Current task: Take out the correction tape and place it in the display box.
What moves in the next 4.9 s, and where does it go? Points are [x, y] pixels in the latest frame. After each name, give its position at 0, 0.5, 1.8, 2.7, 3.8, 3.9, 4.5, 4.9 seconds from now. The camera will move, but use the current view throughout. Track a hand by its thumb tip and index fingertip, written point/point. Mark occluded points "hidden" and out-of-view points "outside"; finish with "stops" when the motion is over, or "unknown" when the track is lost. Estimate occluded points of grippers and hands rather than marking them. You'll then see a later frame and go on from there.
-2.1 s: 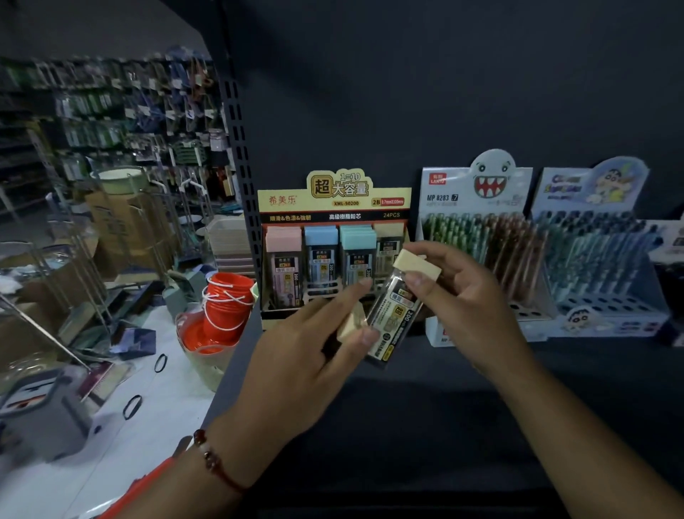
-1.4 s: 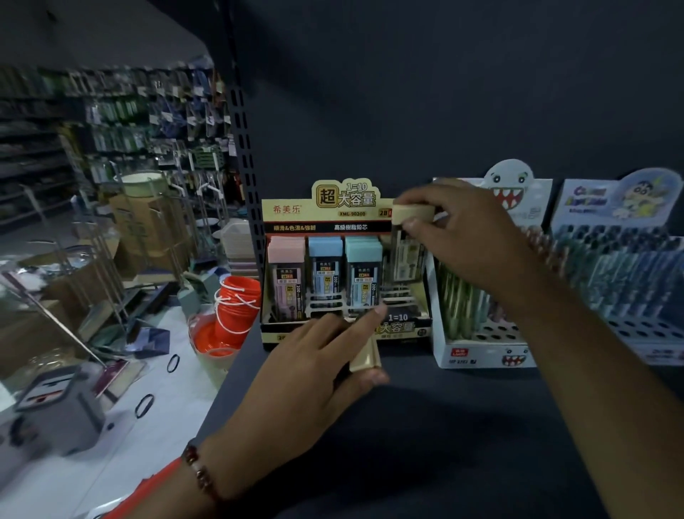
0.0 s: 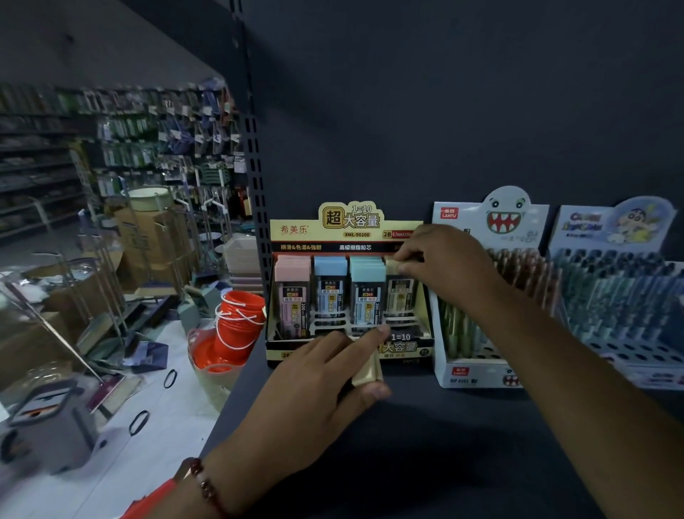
clear case with cream cap: [367, 370] [365, 372] [347, 349] [361, 373] [448, 285] [449, 282] [409, 279] [406, 281]
clear case with cream cap: hidden hidden hidden [339, 352] [361, 363] [361, 364] [356, 373] [354, 371]
left hand: [392, 389]/[397, 314] [388, 396]/[395, 316] [356, 356]/[362, 321] [343, 342]/[361, 327] [375, 366]/[371, 316] [377, 368]/[372, 316] [374, 374]/[372, 320] [373, 376]/[373, 316]
right hand: [395, 262]/[392, 254] [397, 268]/[388, 251] [356, 377]/[350, 317] [382, 342]/[379, 339] [494, 270]/[505, 238] [493, 272]/[494, 238] [423, 257]/[405, 242] [416, 257]/[401, 240]

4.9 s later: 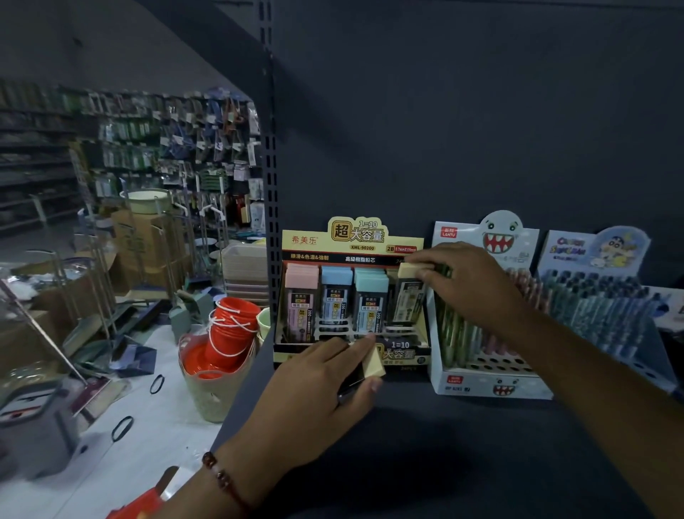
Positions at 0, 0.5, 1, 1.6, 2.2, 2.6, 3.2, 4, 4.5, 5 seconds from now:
clear case with cream cap: [361, 372] [365, 375] [370, 379] [369, 379] [376, 381] [383, 389] [377, 387] [421, 361] [446, 354] [438, 288]
left hand: [380, 377]/[379, 323] [384, 377]/[383, 326] [390, 384]/[391, 330] [392, 386]/[393, 330] [395, 391]/[388, 350] [406, 405]/[392, 369] [387, 387]/[391, 369] [384, 384]/[384, 371] [372, 384]/[375, 362] [356, 382]/[367, 342]
right hand: [419, 271]/[405, 255] [414, 267]/[401, 251] [408, 272]/[397, 259] [406, 277]/[399, 271] [405, 372]/[379, 348] [389, 392]/[381, 375] [398, 380]/[397, 365] [442, 342]/[443, 320] [461, 323]/[461, 301] [452, 257]/[444, 238]

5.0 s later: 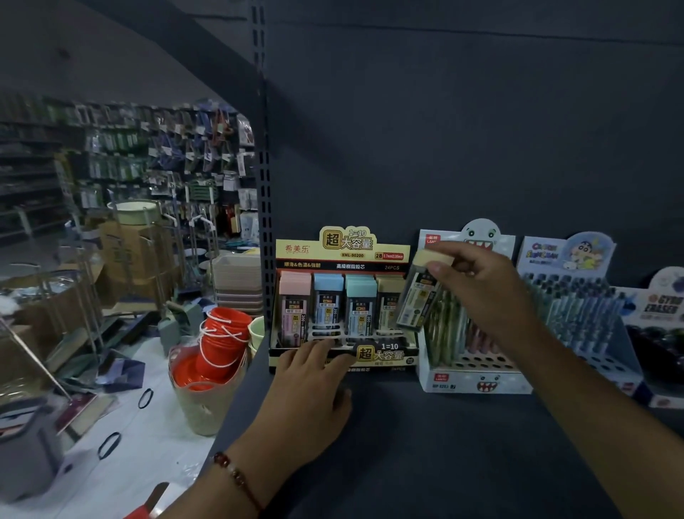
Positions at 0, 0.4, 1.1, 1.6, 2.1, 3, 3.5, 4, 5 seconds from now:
clear case with cream cap: [422, 291] [396, 302] [394, 310] stops
left hand: [348, 381]/[357, 344] [344, 388]/[351, 360] [346, 389]/[351, 360] [347, 384]/[354, 347] [325, 343]/[311, 277] [331, 295]/[326, 252] [326, 292]/[325, 261] [314, 298]/[281, 254] [323, 292]/[289, 254]
right hand: [434, 262]/[427, 244] [398, 279]/[389, 264] [396, 291]/[390, 281] [398, 314]/[390, 279] [439, 364]/[455, 302] [338, 299]/[343, 256] [338, 285]/[341, 263] [326, 280]/[328, 262] [350, 279]/[345, 255]

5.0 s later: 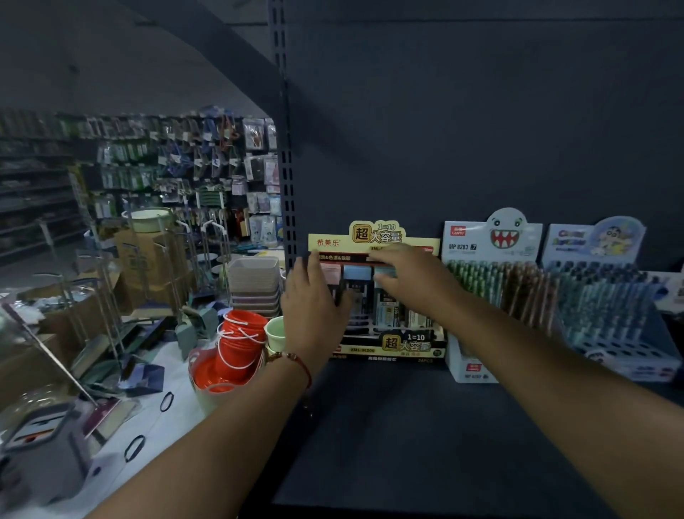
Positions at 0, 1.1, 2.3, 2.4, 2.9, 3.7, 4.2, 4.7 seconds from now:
left hand: [349, 287]/[314, 251] [400, 298]/[396, 259] [412, 336]/[410, 300] [443, 327]/[437, 286] [498, 297]/[483, 262] [518, 331]/[520, 273] [552, 358]/[553, 328] [553, 360]/[543, 336]
right hand: [376, 273]/[369, 249] [431, 284]/[414, 271] [487, 369]/[476, 345] [496, 358]/[484, 329] [536, 283]/[521, 259] [623, 319]/[604, 284] [648, 352]/[643, 306] [655, 346]/[643, 300]

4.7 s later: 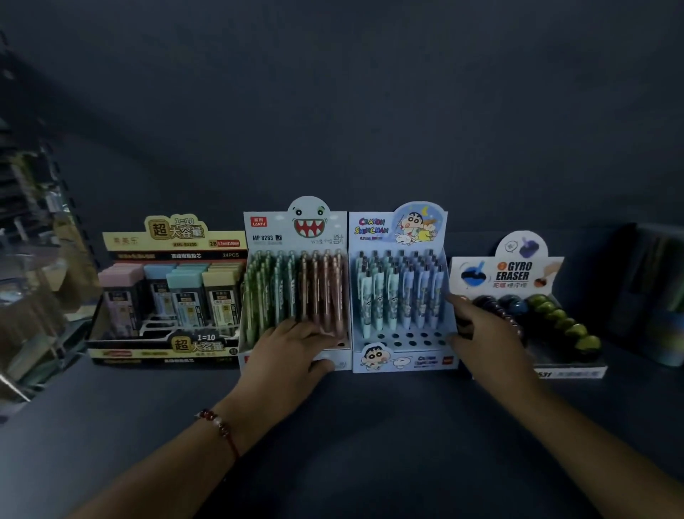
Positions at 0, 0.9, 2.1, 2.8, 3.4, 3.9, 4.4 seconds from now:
left hand: [336, 356]/[341, 330] [375, 289]/[358, 259] [366, 309]/[355, 285] [318, 371]/[324, 340] [481, 389]/[461, 352] [482, 381]/[465, 355] [562, 348]/[529, 334]
right hand: [450, 335]/[444, 288] [368, 258]/[359, 255] [383, 267]/[373, 251] [390, 355]/[375, 322] [543, 364]/[548, 312] [563, 371]/[554, 309] [584, 326]/[570, 314]

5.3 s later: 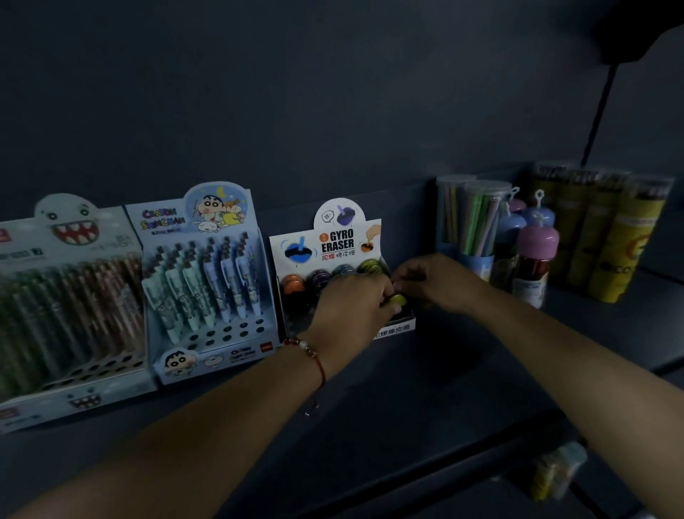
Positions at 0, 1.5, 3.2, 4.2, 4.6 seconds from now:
Gyro Eraser display box: [337, 276] [327, 284] stops
small black and yellow item: hidden hidden hidden [362, 373] [355, 354]
left hand: [402, 299]/[388, 295] [305, 350]/[288, 339] unknown
right hand: [392, 286]/[390, 289] [370, 336]/[383, 256] unknown

